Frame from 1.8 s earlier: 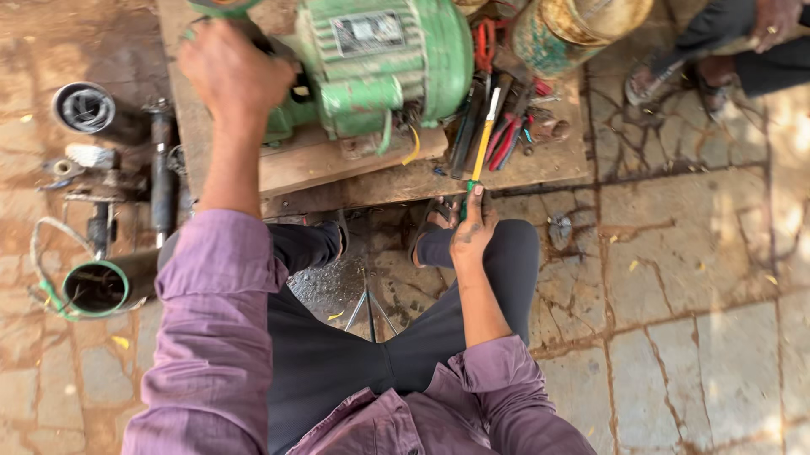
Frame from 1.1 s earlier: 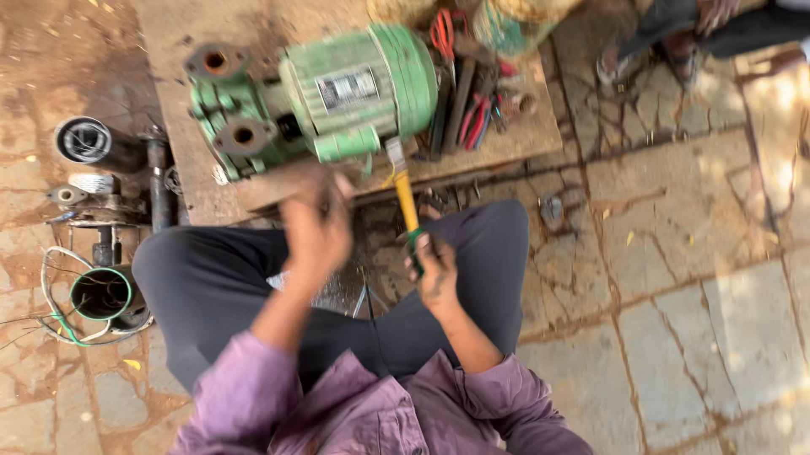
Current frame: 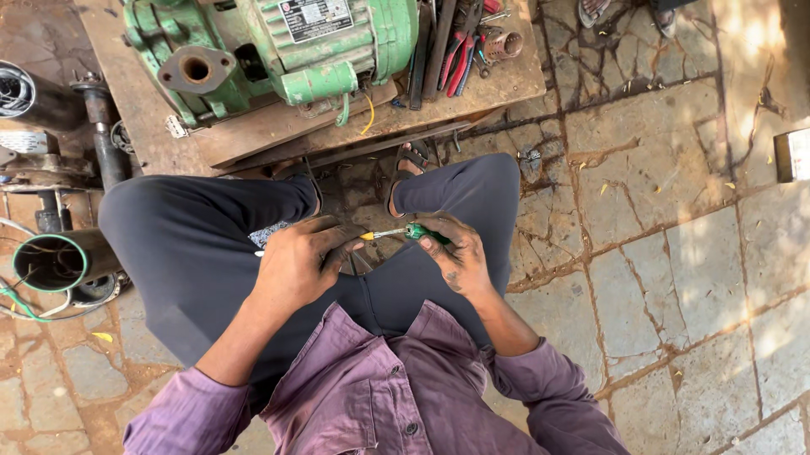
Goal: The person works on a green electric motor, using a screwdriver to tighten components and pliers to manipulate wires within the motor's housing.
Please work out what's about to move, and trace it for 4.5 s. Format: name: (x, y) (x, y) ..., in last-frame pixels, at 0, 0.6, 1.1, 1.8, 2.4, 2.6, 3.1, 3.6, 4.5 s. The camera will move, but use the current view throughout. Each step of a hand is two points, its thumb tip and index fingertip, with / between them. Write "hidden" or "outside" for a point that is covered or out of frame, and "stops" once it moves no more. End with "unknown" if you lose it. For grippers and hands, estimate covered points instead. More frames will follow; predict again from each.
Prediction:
green electric pump motor on wooden base: (281, 44) (281, 44) (281, 44) outside outside outside outside outside outside
screwdriver with green handle and yellow shaft: (386, 233) (386, 236) (418, 137) (410, 93) (391, 44) (394, 30) (398, 20) (400, 14) (395, 22)
left hand: (355, 249)/(358, 231) (361, 250)/(375, 237) (266, 7)/outside outside outside outside outside outside outside
right hand: (417, 239)/(414, 221) (406, 244)/(407, 226) (431, 163)/(426, 164) (417, 116)/(422, 117) (397, 72)/(406, 66) (400, 56)/(411, 47) (404, 39)/(416, 40) (413, 28)/(420, 49) (396, 28)/(406, 59)

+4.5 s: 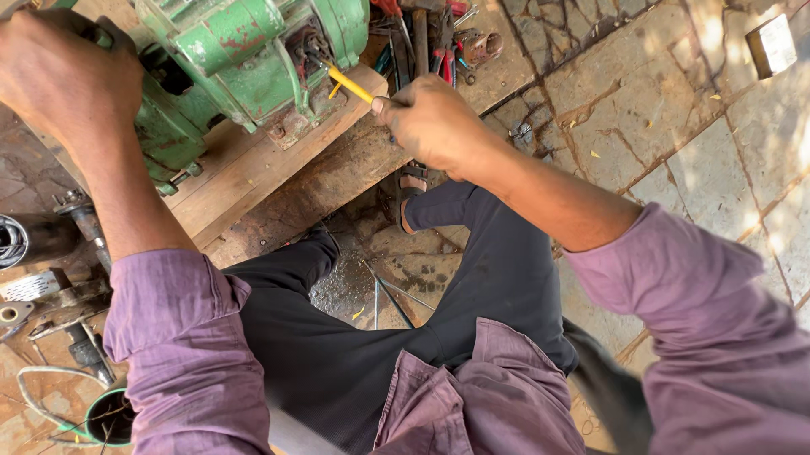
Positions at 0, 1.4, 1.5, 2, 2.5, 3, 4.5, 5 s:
green electric pump motor on wooden base: (221, 70) (229, 72) (229, 70) (226, 70) (228, 71) (227, 68) (233, 74) (238, 74)
screwdriver with green handle and yellow shaft: (373, 101) (380, 91) (383, 91) (381, 87) (381, 84) (377, 105) (370, 118) (386, 114)
left hand: (95, 42)/(88, 38) (105, 46)/(81, 38) (107, 52)/(78, 38) (83, 41)/(80, 40) (81, 44)/(81, 40) (78, 49)/(74, 38) (98, 48)/(76, 36) (99, 47)/(75, 44)
right hand: (377, 108)/(395, 131) (397, 97)/(420, 77) (387, 100)/(419, 91) (387, 103)/(416, 74) (388, 100)/(415, 72) (362, 105)/(382, 114) (337, 80)/(330, 96) (343, 101)/(367, 114)

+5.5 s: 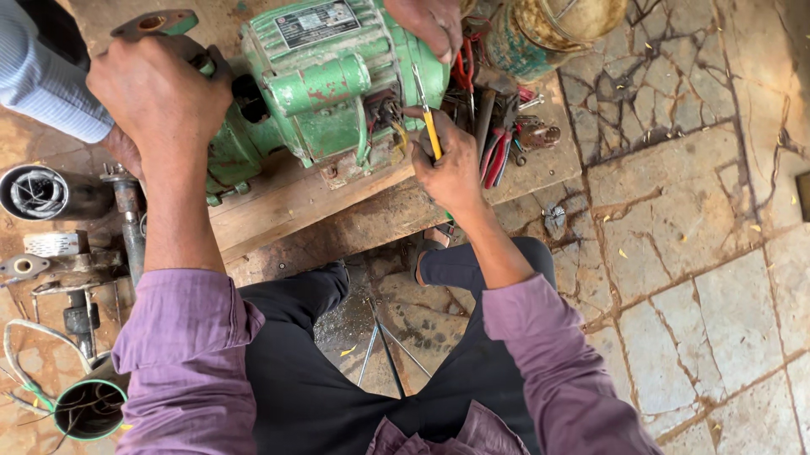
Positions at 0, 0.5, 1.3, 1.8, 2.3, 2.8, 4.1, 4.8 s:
green electric pump motor on wooden base: (308, 106) (303, 106) (305, 117) (285, 118) (263, 139) (275, 151) (262, 151) (287, 212)
screwdriver with green handle and yellow shaft: (437, 149) (450, 154) (456, 209) (429, 202) (435, 163) (433, 134) (442, 113) (424, 284)
left hand: (206, 63)/(192, 56) (196, 63)/(185, 53) (200, 33)/(191, 6) (206, 33)/(181, 26) (163, 82)/(121, 74) (187, 122)/(168, 119) (175, 227)/(167, 249) (132, 235)/(121, 234)
right hand: (410, 143)/(411, 112) (434, 138)/(434, 130) (440, 195)/(435, 189) (383, 197)/(400, 172) (389, 188)/(392, 161) (391, 164)/(392, 141) (423, 96)/(416, 99) (416, 262)/(417, 259)

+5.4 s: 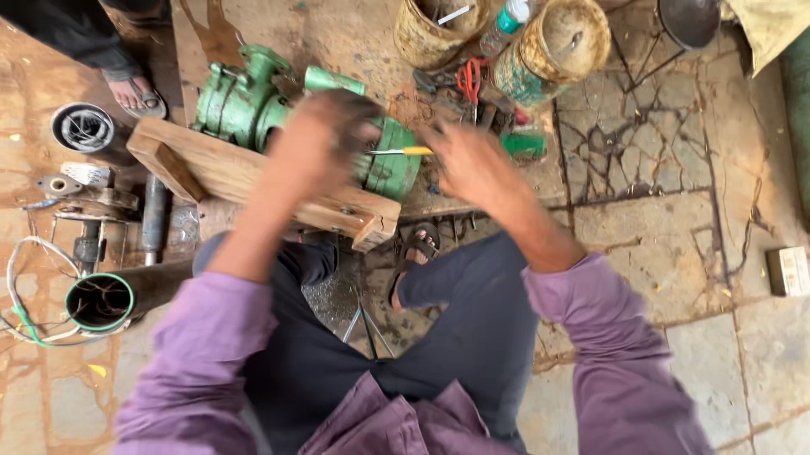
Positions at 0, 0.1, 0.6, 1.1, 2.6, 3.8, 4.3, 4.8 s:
screwdriver with green handle and yellow shaft: (449, 149) (458, 105) (384, 42) (375, 19) (378, 33) (394, 50) (412, 40) (415, 82)
left hand: (360, 136)/(367, 126) (393, 137)/(398, 116) (364, 105)/(365, 88) (366, 97)/(367, 83) (377, 101)/(381, 84) (380, 97)/(369, 87) (352, 119)/(361, 106) (334, 137)/(338, 123)
right hand: (442, 162)/(430, 133) (424, 120)/(416, 105) (381, 22)/outside (382, 18)/outside (399, 11)/outside (374, 76)/(378, 42) (387, 62)/(396, 28) (390, 93)/(391, 85)

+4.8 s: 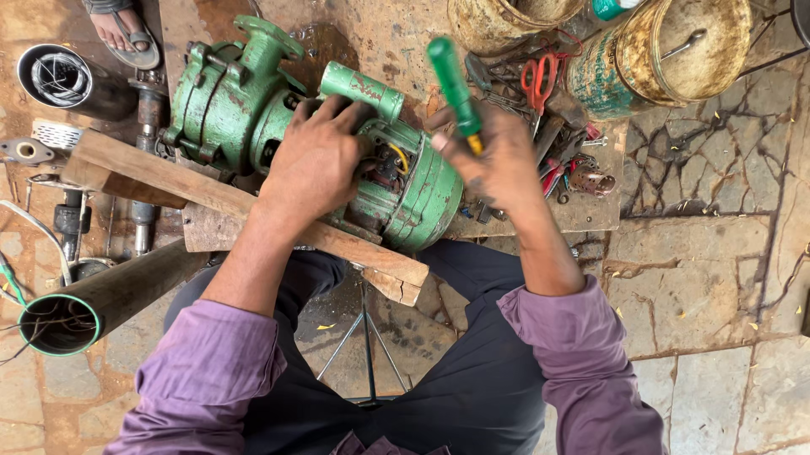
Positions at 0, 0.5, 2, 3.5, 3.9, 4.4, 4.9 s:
screwdriver with green handle and yellow shaft: (470, 126) (433, 156) (452, 169) (486, 177) (443, 177) (524, 132) (498, 135)
left hand: (353, 171)/(359, 151) (401, 159)/(397, 135) (410, 171)/(406, 161) (383, 161)/(379, 155) (382, 163)/(374, 151) (386, 167)/(372, 145) (383, 167)/(371, 145)
right hand: (435, 138)/(436, 124) (399, 203)/(423, 139) (426, 167)/(425, 157) (459, 173)/(455, 164) (415, 180)/(432, 166) (492, 129)/(515, 136) (477, 132)/(491, 131)

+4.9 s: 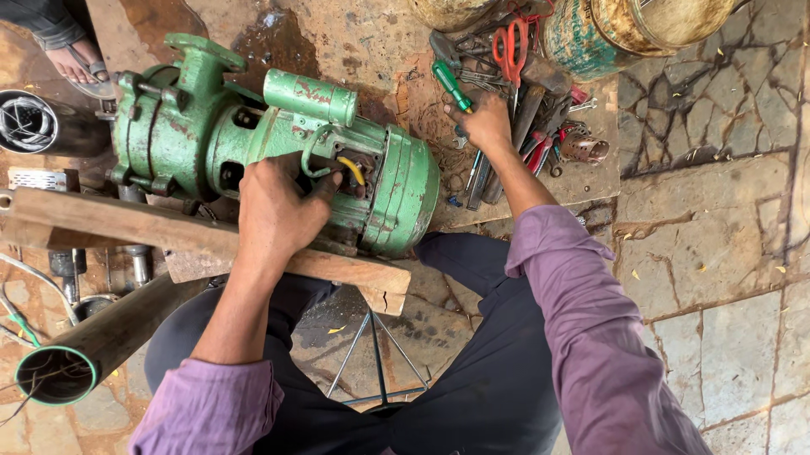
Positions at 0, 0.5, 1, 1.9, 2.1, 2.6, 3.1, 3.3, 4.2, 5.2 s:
screwdriver with green handle and yellow shaft: (471, 114) (434, 143) (434, 143) (434, 143) (434, 143) (434, 143) (434, 143) (434, 143) (434, 143) hidden
left hand: (334, 178)/(318, 157) (335, 164)/(310, 161) (327, 141)/(310, 172) (319, 143)/(313, 180) (320, 142)/(315, 179) (337, 159)/(321, 190) (331, 158)/(309, 187) (330, 158)/(306, 186) (350, 172)/(335, 162) (409, 127)/(418, 119)
right hand: (448, 114)/(464, 111) (457, 128)/(472, 120) (396, 184)/(398, 177) (387, 224)/(380, 218) (383, 235)/(374, 220) (389, 215)/(382, 208) (383, 224)/(386, 210) (376, 208)/(389, 182) (377, 140)/(381, 132) (391, 171)/(431, 118)

